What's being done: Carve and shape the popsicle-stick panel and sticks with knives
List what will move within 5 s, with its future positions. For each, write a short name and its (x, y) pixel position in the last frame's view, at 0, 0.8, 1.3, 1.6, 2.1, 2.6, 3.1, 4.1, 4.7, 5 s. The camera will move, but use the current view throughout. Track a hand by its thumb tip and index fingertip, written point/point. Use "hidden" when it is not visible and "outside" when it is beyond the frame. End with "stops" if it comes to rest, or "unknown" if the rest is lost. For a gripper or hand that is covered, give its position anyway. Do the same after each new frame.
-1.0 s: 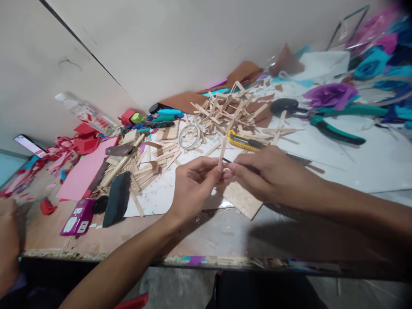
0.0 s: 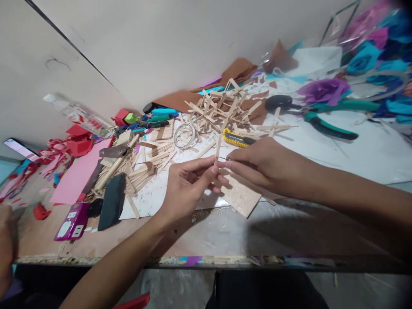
wooden popsicle stick: (218, 153) (215, 148) (218, 152) (219, 152) (221, 156) (222, 158) (224, 159) (227, 159) (224, 160) (224, 160)
slim dark carving knife: (226, 160) (224, 156) (224, 160) (224, 160) (224, 164) stops
left hand: (223, 168)/(224, 162) (217, 162)/(214, 157) (220, 165)/(220, 159) (221, 168)/(222, 163) (225, 171)/(225, 168) (225, 173)/(225, 171) (225, 176)/(225, 174) (218, 169)/(223, 167) (215, 164)/(217, 168) (218, 166)/(218, 171)
right hand: (224, 167)/(237, 180) (228, 162)/(246, 178) (226, 166)/(245, 181) (225, 166)/(245, 182) (226, 169)/(243, 185) (227, 171)/(246, 185) (229, 172)/(251, 185) (227, 170)/(237, 187) (225, 169)/(239, 190) (226, 170)/(251, 184)

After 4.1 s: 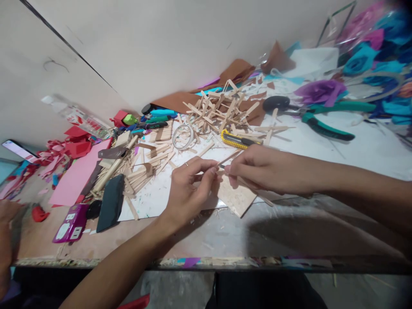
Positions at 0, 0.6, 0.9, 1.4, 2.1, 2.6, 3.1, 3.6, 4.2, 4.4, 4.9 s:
wooden popsicle stick: (225, 160) (222, 161) (222, 161) (222, 160) (219, 154) (217, 156) (215, 155) (220, 157) stops
left hand: (216, 170)/(221, 167) (213, 165)/(215, 168) (216, 167)/(217, 172) (223, 169)/(220, 171) (221, 170)/(220, 170) (221, 175)/(219, 176) (219, 168)/(218, 166) (219, 171)/(219, 168) (219, 173)/(222, 166) (219, 175)/(223, 167) (219, 177)/(225, 170)
right hand: (225, 171)/(235, 188) (223, 170)/(237, 190) (224, 171)/(249, 184) (227, 171)/(246, 183) (223, 170)/(240, 180) (220, 172)/(239, 185) (222, 168)/(229, 186) (222, 176)/(240, 193) (224, 172)/(242, 194) (224, 172)/(236, 196) (224, 170)/(246, 191)

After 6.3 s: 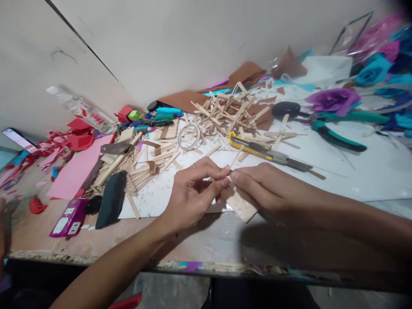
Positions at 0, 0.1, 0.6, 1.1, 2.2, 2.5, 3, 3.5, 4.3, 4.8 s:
slim dark carving knife: (232, 172) (231, 169) (251, 167) hidden (239, 167) (236, 168) (231, 170) stops
left hand: (231, 183)/(237, 177) (230, 182)/(236, 171) (223, 180)/(227, 167) (222, 177)/(224, 167) (221, 177)/(224, 168) (225, 177)/(224, 173) (228, 178)/(226, 173) (228, 175)/(226, 173) (228, 174)/(228, 174) (231, 176)/(228, 174)
right hand: (229, 178)/(238, 201) (231, 174)/(243, 197) (233, 171)/(232, 182) (233, 175)/(218, 177) (232, 173)/(227, 176) (233, 175)/(228, 179) (231, 173)/(255, 202) (234, 176)/(248, 203) (233, 178)/(247, 204) (236, 180)/(244, 205)

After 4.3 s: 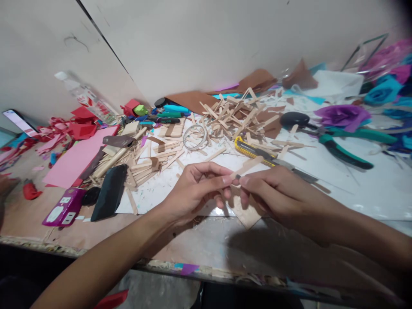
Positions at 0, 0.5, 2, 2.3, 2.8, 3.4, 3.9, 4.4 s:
wooden popsicle stick: (245, 168) (243, 167) (244, 169) (245, 169) (247, 171) (250, 168) (272, 200) (283, 208)
left hand: (236, 178)/(236, 177) (239, 181)/(236, 178) (244, 191)/(241, 193) (245, 192)/(244, 193) (249, 194)/(245, 195) (235, 192)/(244, 192) (241, 224)/(253, 230) (252, 229)/(256, 235)
right hand: (240, 182)/(251, 210) (242, 185)/(248, 211) (245, 187)/(263, 209) (245, 190)/(263, 210) (247, 190)/(271, 210) (244, 183)/(238, 192) (259, 198)/(265, 200) (253, 201)/(262, 210)

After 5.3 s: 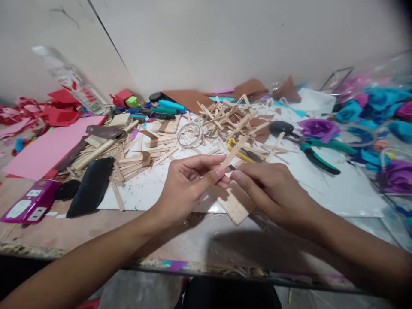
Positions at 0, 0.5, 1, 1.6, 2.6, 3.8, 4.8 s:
wooden popsicle stick: (231, 155) (239, 160) (239, 160) (239, 163) (241, 166) (232, 170) (230, 167)
slim dark carving knife: (248, 177) (251, 180) (251, 181) (233, 176) (234, 178) (235, 171) (251, 167)
left hand: (230, 173)/(230, 161) (234, 176)/(232, 169) (231, 180)/(232, 172) (235, 183)/(233, 181) (238, 186)/(234, 192) (235, 182)/(236, 173) (219, 167)/(217, 167)
right hand: (234, 176)/(235, 190) (236, 178)/(237, 195) (236, 177)/(234, 196) (236, 180)/(245, 201) (237, 183)/(242, 204) (236, 173)/(240, 191) (240, 172)/(252, 178)

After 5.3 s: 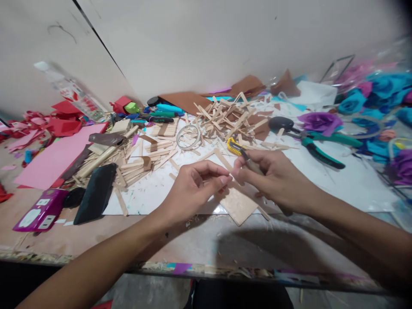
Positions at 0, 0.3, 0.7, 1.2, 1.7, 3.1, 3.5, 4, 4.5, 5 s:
wooden popsicle stick: (227, 166) (225, 170) (226, 171) (233, 174) (231, 168) (233, 161) stops
slim dark carving knife: (252, 165) (249, 167) (249, 168) (259, 160) (261, 157) (230, 172) stops
left hand: (235, 177)/(230, 177) (235, 177)/(226, 179) (235, 179)/(227, 178) (229, 183)/(229, 185) (220, 179)/(225, 174) (227, 176)/(227, 175) (228, 178)/(229, 177) stops
right hand: (231, 173)/(238, 177) (230, 175)/(235, 182) (229, 175)/(234, 183) (231, 165)/(239, 166) (240, 160)/(239, 159) (230, 174)/(230, 200) (231, 176)/(235, 204) stops

